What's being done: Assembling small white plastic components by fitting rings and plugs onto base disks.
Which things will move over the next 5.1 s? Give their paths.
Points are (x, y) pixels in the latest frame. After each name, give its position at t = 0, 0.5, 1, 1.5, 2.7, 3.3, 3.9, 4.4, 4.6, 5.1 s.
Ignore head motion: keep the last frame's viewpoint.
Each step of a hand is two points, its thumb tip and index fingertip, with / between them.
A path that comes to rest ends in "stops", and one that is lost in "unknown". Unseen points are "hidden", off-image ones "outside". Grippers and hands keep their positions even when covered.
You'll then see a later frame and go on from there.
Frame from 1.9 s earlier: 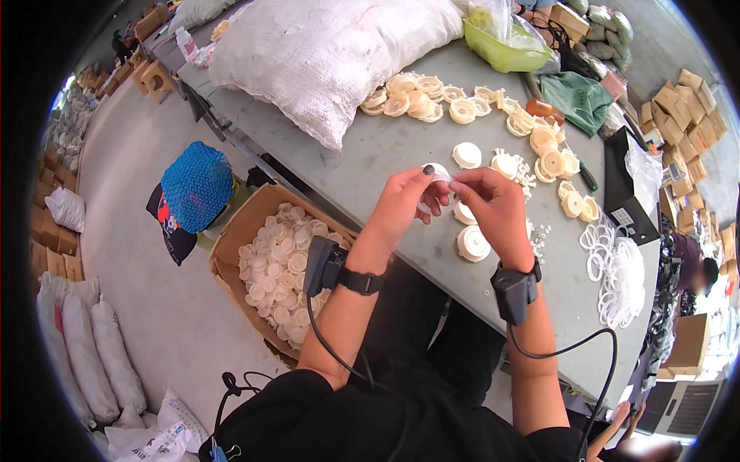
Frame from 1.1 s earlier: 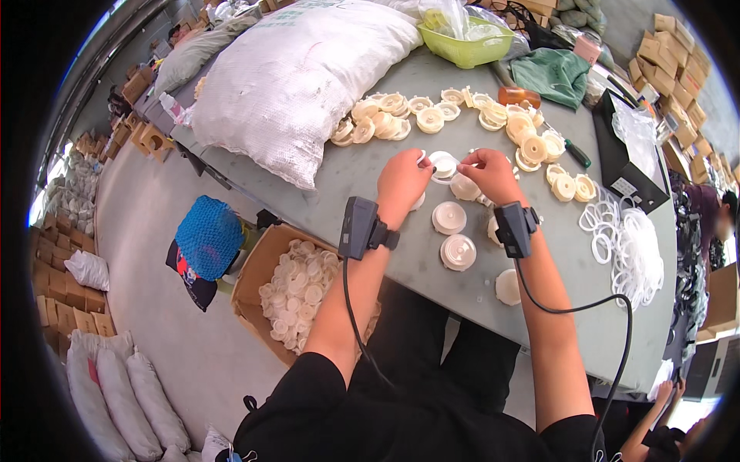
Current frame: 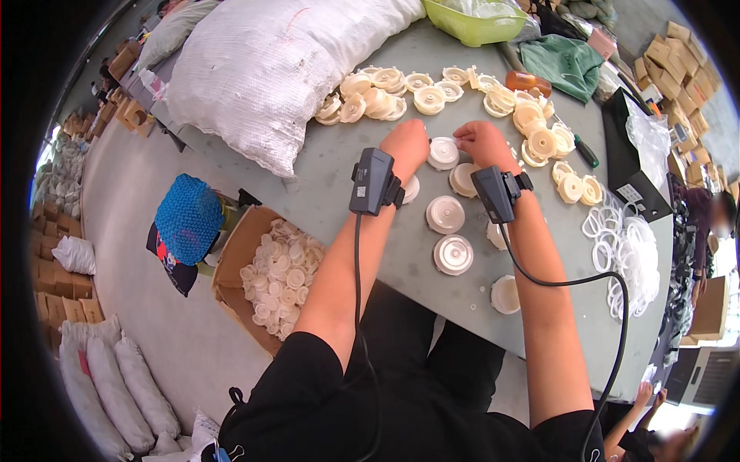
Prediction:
cream plastic base disk: (465, 179) (465, 179) (465, 179) (465, 179) (468, 176) (467, 175) (422, 179) (397, 185) (402, 182) (442, 204)
cream plastic base disk: (409, 188) (409, 188) (409, 188) (409, 188) (409, 188) (409, 188) (404, 193) (401, 196) (406, 193) (448, 215)
thin white ring: hidden (415, 124) (466, 168) (469, 172) (466, 175) (464, 174) (418, 177) (394, 183) (398, 180) (438, 202)
left hand: (425, 139)/(417, 137) (424, 126)/(422, 135) (451, 161)/(458, 174) (457, 169)/(452, 166) (454, 176)/(456, 163) (464, 194)/(455, 163) (421, 199)/(408, 163) (402, 199)/(378, 156) (412, 195)/(401, 164) (442, 220)/(436, 189)
right hand: (458, 144)/(456, 138) (456, 139)/(456, 131) (476, 174)/(472, 169) (481, 174)/(481, 167) (484, 176)/(478, 168) (480, 181)/(474, 167) (519, 157)/(506, 147) (543, 156)/(532, 145) (537, 155)/(526, 145) (532, 154)/(522, 145)

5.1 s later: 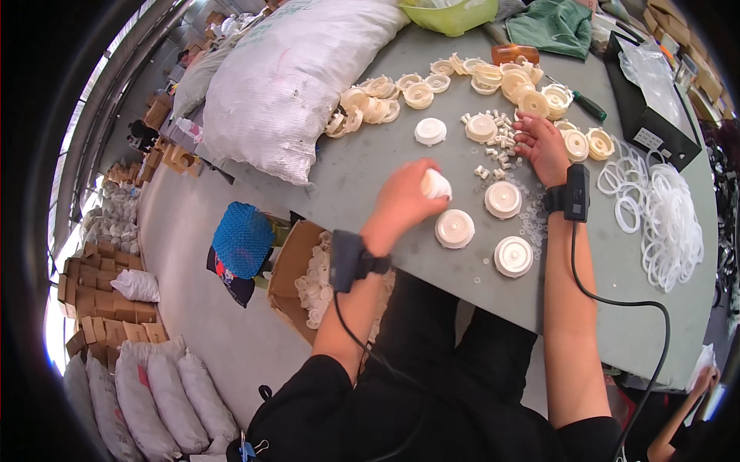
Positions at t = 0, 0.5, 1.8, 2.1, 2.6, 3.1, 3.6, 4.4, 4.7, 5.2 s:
white plastic base disk: (430, 131) (430, 131) (430, 131) (430, 131) (430, 131) (376, 175) hidden hidden hidden hidden
cream plastic base disk: (454, 229) (454, 229) (442, 232) (306, 262) hidden hidden hidden hidden hidden hidden
cream plastic base disk: (503, 199) (503, 199) (446, 235) (318, 263) hidden hidden hidden hidden hidden hidden
cream plastic base disk: (513, 255) (513, 255) (449, 239) (324, 264) hidden hidden hidden hidden hidden hidden
cream plastic base disk: (481, 128) (481, 128) (481, 128) (481, 128) (481, 128) (481, 128) (481, 128) (452, 138) (441, 202) (518, 98)
left hand: (441, 200)/(433, 172) (342, 277)/(329, 247) (452, 256)/(432, 203) (321, 277)/(312, 243) (392, 185)/(382, 158) (381, 193)/(372, 159) (356, 262)/(349, 246) (465, 153)/(450, 125) (456, 212)/(441, 180) (526, 111)/(513, 78)
right hand: (525, 119)/(515, 113) (531, 117)/(521, 110) (533, 122)/(526, 116) (534, 120)/(525, 115) (532, 123)/(525, 118) (526, 124)/(519, 119) (525, 118)/(517, 112) (536, 116)/(528, 111) (536, 119)/(528, 113) (532, 123)/(528, 125)

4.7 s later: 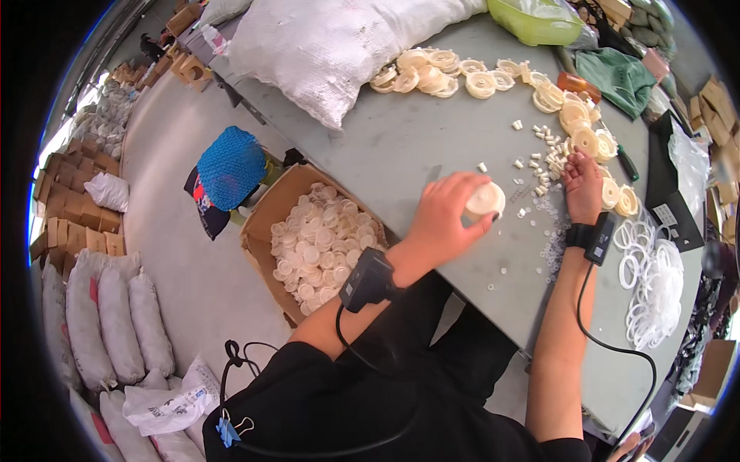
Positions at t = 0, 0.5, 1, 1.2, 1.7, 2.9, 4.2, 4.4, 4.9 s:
cream plastic base disk: (484, 201) (580, 133) (534, 204) (503, 233) stops
cream plastic base disk: hidden hidden hidden hidden hidden hidden (485, 76) (493, 104) hidden
left hand: (492, 215)/(490, 179) (580, 147)/(582, 113) (529, 221)/(542, 181) (502, 250)/(516, 208) (479, 102)/(474, 82) (426, 108)/(411, 93) (406, 99)/(400, 101) (409, 100)/(403, 100) (411, 104)/(406, 102)
right hand: (580, 156)/(574, 147) (577, 158)/(572, 158) (573, 155)/(568, 155) (572, 155)/(567, 154) (568, 156)/(565, 156) (441, 97)/(439, 65) (475, 88)/(485, 65) (490, 116)/(494, 93) (457, 84)/(459, 87)

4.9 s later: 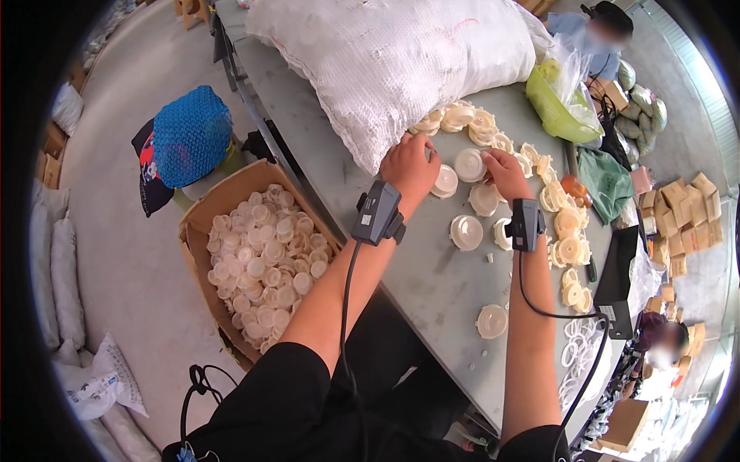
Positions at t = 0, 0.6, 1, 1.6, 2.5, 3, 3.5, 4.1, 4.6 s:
cream plastic base disk: hidden hidden hidden hidden (469, 118) (485, 153) (472, 197) (450, 210) (450, 210)
cream plastic base disk: hidden (429, 132) (438, 146) (449, 143) (442, 141) stops
left hand: (435, 159)/(429, 153) (427, 150)/(422, 126) (434, 159)/(428, 148) (439, 145)/(442, 136) (426, 152)/(424, 153) (431, 147)/(429, 139) (431, 146)/(427, 142) (435, 155)/(434, 147) (431, 153)/(428, 146)
right hand: (483, 155)/(480, 156) (440, 141)/(442, 125) (493, 149)/(491, 147) (487, 149)/(494, 145) (458, 125)/(468, 105) (500, 150)/(495, 145) (480, 190)/(483, 187) (526, 170)/(532, 163) (519, 158)/(521, 145)

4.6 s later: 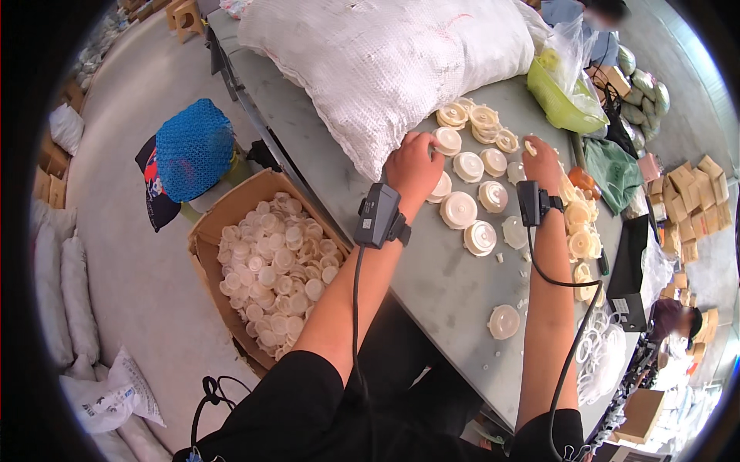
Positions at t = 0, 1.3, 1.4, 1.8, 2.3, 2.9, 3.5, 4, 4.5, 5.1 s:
cream plastic base disk: hidden (497, 119) (478, 132) (500, 146) (501, 185) (496, 189) (497, 194) (497, 194) hidden hidden
translucent plastic disk: hidden (494, 135) (474, 153) (454, 147) (443, 162) (439, 170) (436, 179) stops
left hand: (435, 153)/(432, 146) (456, 150)/(449, 129) (477, 167)/(472, 135) (461, 154)/(461, 133) (433, 146)/(432, 148) (472, 179)/(458, 177) (439, 148)/(431, 147) (442, 153)/(433, 132) (448, 162)/(447, 142) (449, 164)/(446, 146)
right hand: (525, 152)/(527, 138) (515, 129)/(503, 128) (499, 143)/(488, 142) (522, 138)/(503, 149) (509, 160)/(507, 171) (507, 171)/(509, 181) (507, 160)/(513, 159) (488, 131)/(487, 134) (469, 115)/(470, 108) (489, 118)/(494, 113)

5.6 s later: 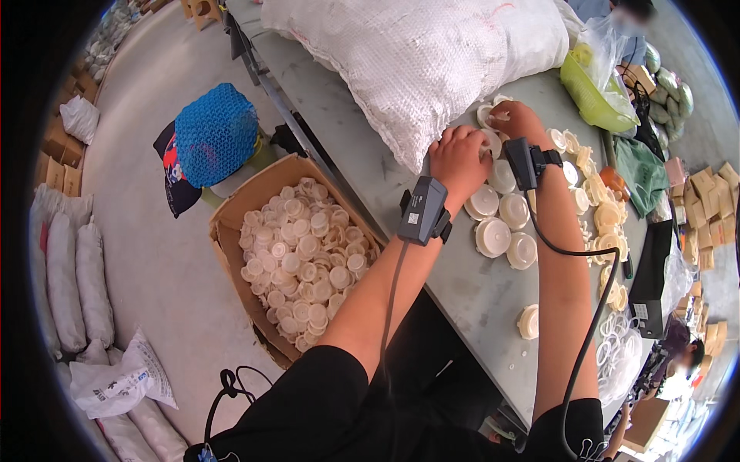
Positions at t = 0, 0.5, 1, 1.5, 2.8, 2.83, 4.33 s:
cream plastic base disk: (530, 321) (530, 321) (530, 321) (530, 321) (534, 282) (537, 282) (510, 309)
cream plastic base disk: (521, 251) (521, 251) (521, 251) (521, 251) (521, 251) (521, 251) (523, 270)
nested cream plastic disks: (491, 114) (497, 126) (504, 132) (534, 163) (517, 293) (519, 293) (500, 282)
left hand: (487, 156)/(485, 141) (489, 140)/(485, 113) (494, 137)/(490, 117) (514, 158)/(522, 134) (511, 320)/(532, 282) (512, 321)/(533, 280) (510, 208)/(519, 172)
right hand: (489, 124)/(494, 117) (500, 124)/(498, 122) (517, 124)/(501, 127) (535, 144)/(516, 140) (530, 310)/(539, 289) (530, 311)/(540, 289) (505, 320)/(527, 291)

